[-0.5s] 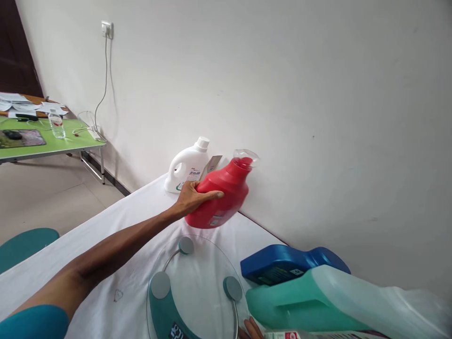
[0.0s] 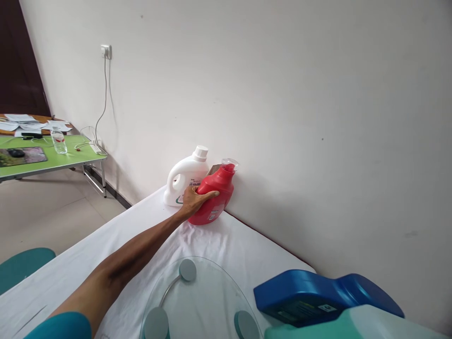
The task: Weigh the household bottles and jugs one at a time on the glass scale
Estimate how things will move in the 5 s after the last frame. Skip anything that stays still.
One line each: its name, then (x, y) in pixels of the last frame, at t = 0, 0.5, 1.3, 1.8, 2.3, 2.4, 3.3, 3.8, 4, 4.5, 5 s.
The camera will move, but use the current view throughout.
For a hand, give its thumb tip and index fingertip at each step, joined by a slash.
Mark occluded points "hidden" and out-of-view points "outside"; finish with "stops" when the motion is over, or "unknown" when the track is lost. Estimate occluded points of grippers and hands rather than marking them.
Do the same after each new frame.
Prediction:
blue motor oil bottle: (318, 297) (318, 297) (301, 289) (286, 260) (235, 316) (231, 317) (228, 308) stops
left hand: (218, 192)/(204, 199) (214, 193)/(202, 195) (307, 317)/(294, 282) (293, 276)/(274, 248) outside/(225, 292) outside/(222, 297) (154, 236)/(163, 241) (161, 238)/(165, 247) (162, 239)/(165, 247) stops

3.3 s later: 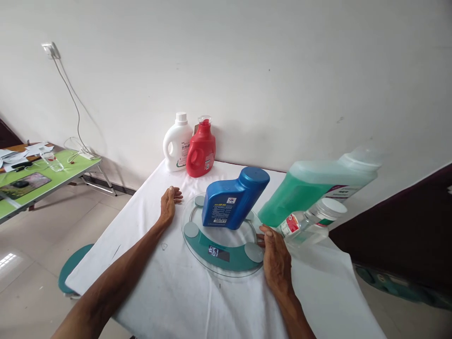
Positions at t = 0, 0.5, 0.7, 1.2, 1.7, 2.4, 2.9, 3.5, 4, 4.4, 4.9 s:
blue motor oil bottle: (232, 201) (232, 201) (232, 201) (232, 201) (232, 201) (232, 201) (232, 201) (233, 200) (224, 195) (174, 163) (175, 161)
left hand: (172, 186)/(180, 192) (178, 186)/(183, 195) (178, 186)/(183, 195) (180, 187)/(183, 196) (180, 187)/(184, 196) (181, 188)/(184, 198) (185, 190)/(185, 196) (232, 212)/(220, 187) (226, 197)/(215, 186) (178, 165)/(170, 162) (178, 162)/(170, 160)

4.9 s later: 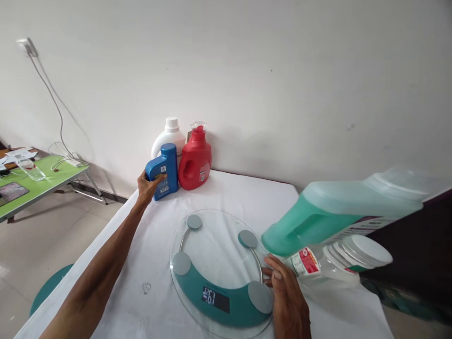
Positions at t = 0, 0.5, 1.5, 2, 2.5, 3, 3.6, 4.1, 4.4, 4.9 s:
translucent jug of green liquid: (339, 214) (339, 214) (317, 181) (232, 206) (225, 217) (227, 214) stops
left hand: (167, 176)/(159, 171) (194, 172)/(174, 152) (361, 179)/(302, 181) (249, 208)/(210, 212) (231, 223)/(198, 225) (163, 209)/(176, 211) (161, 216)/(170, 220) (157, 219)/(169, 222) (170, 212)/(174, 220) (176, 220)/(181, 221)

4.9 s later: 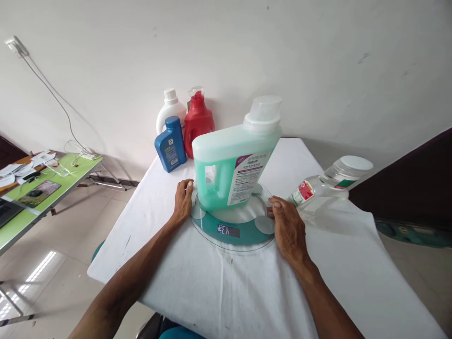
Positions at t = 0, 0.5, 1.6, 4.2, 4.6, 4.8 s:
translucent jug of green liquid: (232, 164) (232, 164) (232, 164) (190, 141) (187, 144) (182, 145)
left hand: (189, 182)/(194, 184) (188, 181)/(193, 185) (190, 181)/(194, 187) (183, 133)/(178, 140) (176, 133)/(173, 143) (172, 131)/(157, 134)

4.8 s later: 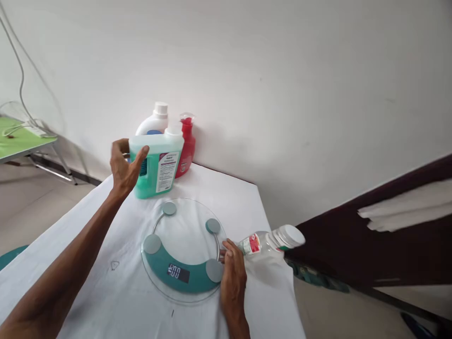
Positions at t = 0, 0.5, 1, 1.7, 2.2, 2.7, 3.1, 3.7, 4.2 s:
small clear bottle with white cap: (268, 245) (268, 245) (272, 236) (193, 221) (192, 218) stops
left hand: (150, 147)/(132, 143) (308, 251)/(290, 220) (322, 231)/(290, 225) (229, 213)/(209, 212) (196, 207)/(193, 195) (152, 199)/(156, 202) stops

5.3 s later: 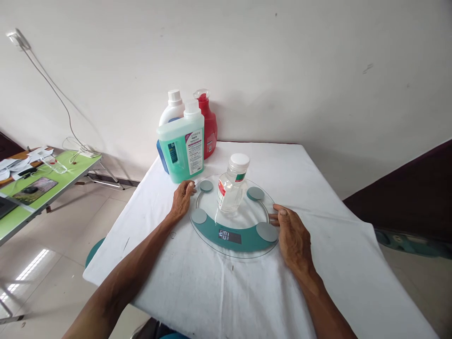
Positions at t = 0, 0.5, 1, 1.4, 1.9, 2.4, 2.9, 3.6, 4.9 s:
translucent jug of green liquid: (183, 145) (183, 145) (183, 145) (183, 145) (183, 145) (183, 145) (185, 148) (189, 147) (240, 172)
small clear bottle with white cap: (232, 186) (232, 186) (236, 180) (170, 176) (154, 169) stops
left hand: (191, 181)/(195, 187) (202, 187)/(196, 179) (251, 199)/(228, 182) (188, 182)/(171, 174) (166, 172)/(152, 173) (167, 171)/(150, 164) (182, 142)/(160, 131) (195, 140)/(180, 141) (231, 160)/(218, 158)

